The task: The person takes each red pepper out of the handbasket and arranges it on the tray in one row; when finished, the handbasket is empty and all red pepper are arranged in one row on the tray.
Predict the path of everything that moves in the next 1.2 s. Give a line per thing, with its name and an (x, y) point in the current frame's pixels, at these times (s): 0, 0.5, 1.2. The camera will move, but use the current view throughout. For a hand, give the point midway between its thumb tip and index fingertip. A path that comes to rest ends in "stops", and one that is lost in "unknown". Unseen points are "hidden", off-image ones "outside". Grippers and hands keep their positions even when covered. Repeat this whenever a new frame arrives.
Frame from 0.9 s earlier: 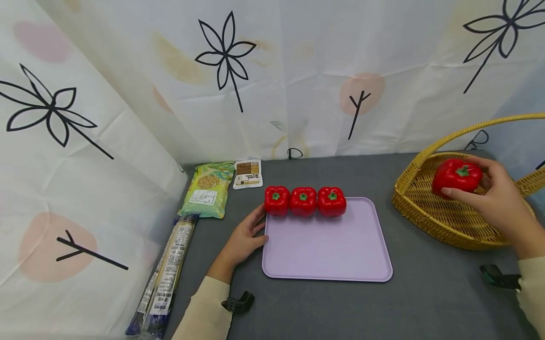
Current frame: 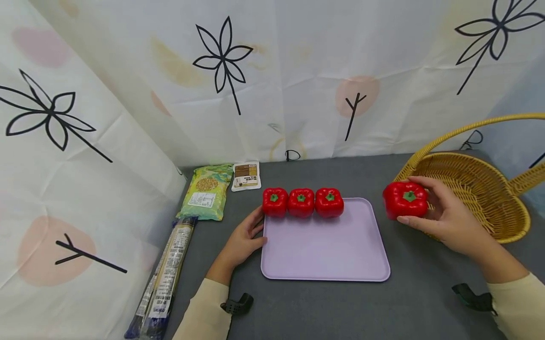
red bell pepper: (404, 200) (372, 207) (360, 201)
right hand: (406, 200) (373, 207) (361, 201)

